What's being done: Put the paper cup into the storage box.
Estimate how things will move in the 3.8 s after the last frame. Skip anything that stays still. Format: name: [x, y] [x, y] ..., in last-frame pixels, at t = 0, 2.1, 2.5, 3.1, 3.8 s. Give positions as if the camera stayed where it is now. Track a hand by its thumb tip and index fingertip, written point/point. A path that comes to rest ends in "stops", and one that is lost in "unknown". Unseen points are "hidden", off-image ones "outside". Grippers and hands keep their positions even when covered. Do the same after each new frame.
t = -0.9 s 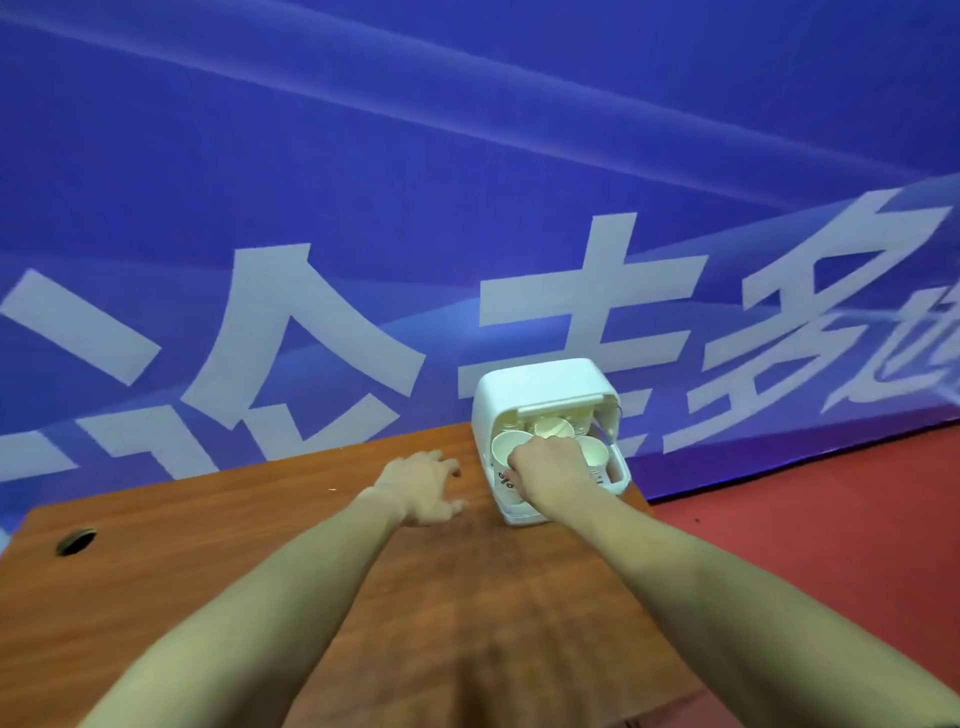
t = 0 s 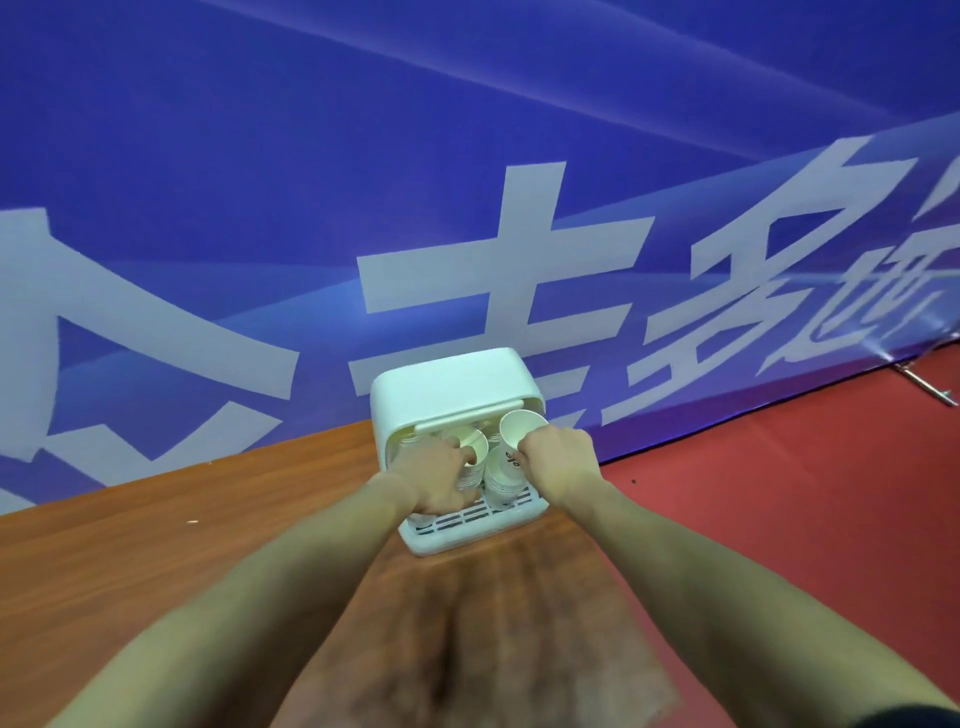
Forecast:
short stack of white paper cups: [516, 441] [506, 471] [513, 460] [509, 442] [525, 448]
left hand: [480, 490]/[471, 457] [500, 495]/[505, 482] [500, 483]/[500, 473] [450, 503]/[453, 498] [488, 495]/[489, 472]
right hand: [517, 442]/[531, 448] [527, 478]/[515, 475] [533, 466]/[520, 460] [496, 439]/[489, 449] [491, 445]/[471, 443]

